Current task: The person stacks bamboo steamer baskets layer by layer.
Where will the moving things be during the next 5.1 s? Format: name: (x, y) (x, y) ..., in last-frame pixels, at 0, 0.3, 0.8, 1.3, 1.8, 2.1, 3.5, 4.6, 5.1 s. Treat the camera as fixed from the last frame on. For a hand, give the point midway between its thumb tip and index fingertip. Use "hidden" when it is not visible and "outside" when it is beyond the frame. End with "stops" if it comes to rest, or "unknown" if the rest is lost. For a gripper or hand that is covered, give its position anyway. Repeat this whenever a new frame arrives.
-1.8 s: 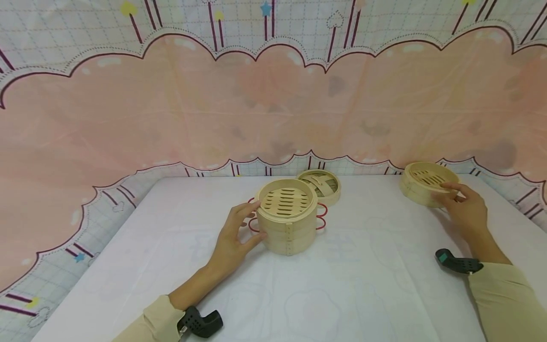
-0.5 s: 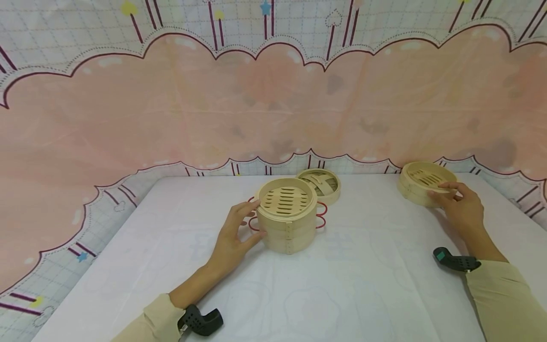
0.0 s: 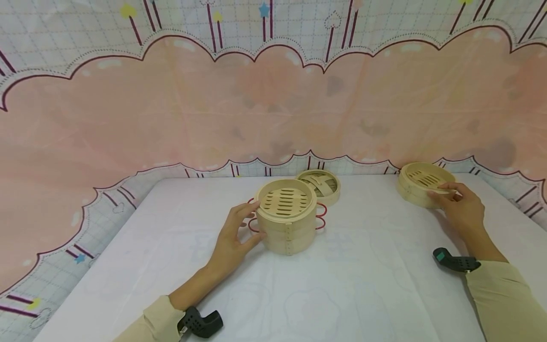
bamboo steamer basket with red handles: (426, 184) (428, 186) (425, 181) (419, 172) (415, 165) (411, 162) (387, 156) (373, 154) (365, 153)
right hand: (431, 190) (433, 190) (427, 187) (422, 177) (418, 170) (417, 168) (397, 161) (386, 159) (379, 159)

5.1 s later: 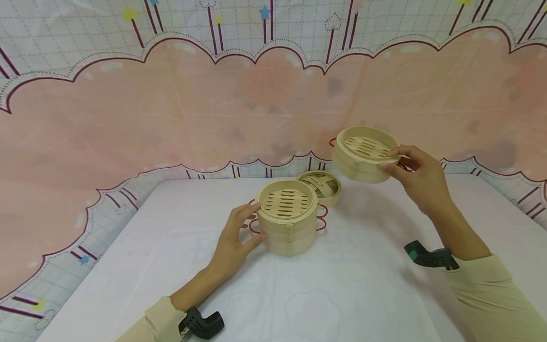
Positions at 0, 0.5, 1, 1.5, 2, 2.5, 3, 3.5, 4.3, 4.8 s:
bamboo steamer basket with red handles: (366, 154) (357, 159) (345, 165) (336, 168) (328, 173) (322, 177) (315, 178) (310, 178) (306, 179) (300, 182)
right hand: (380, 159) (369, 164) (359, 170) (351, 172) (343, 178) (337, 180) (331, 182) (328, 181) (324, 181) (319, 184)

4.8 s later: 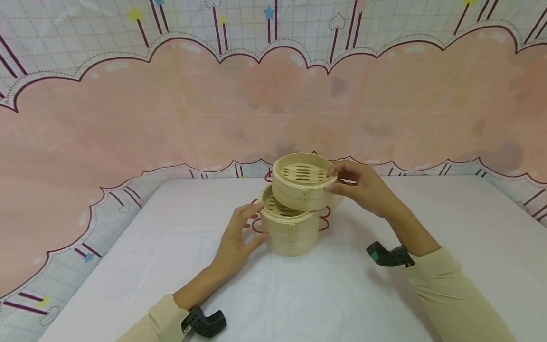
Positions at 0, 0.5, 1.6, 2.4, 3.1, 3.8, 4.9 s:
bamboo steamer basket with red handles: (303, 181) (298, 184) (294, 185) (294, 185) (292, 189) stops
right hand: (323, 184) (318, 185) (312, 187) stops

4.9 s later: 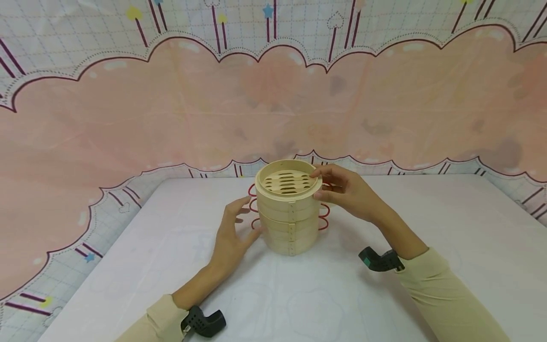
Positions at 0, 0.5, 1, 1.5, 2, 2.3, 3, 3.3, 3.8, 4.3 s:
left hand: (251, 213) (253, 201) (257, 201) (257, 202) (258, 203) (258, 203) (259, 205) stops

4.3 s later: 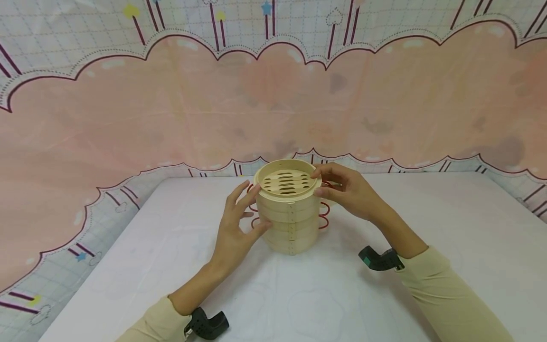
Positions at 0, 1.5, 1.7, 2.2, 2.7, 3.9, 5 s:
right hand: (308, 186) (320, 172) (325, 173) (327, 187) (324, 194) (326, 201) (330, 190)

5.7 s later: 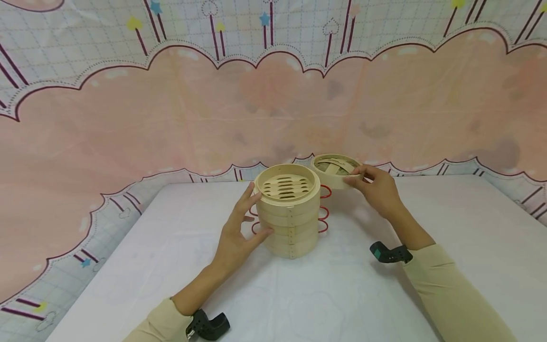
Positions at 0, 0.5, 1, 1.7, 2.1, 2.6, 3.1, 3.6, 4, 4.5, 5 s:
woven bamboo steamer lid: (336, 171) (338, 157) (331, 154) (319, 161) (311, 163) (302, 167) (294, 170) (291, 174) stops
right hand: (342, 178) (347, 164) (344, 162) (333, 168) (326, 171) (319, 174) (312, 176) (310, 180) stops

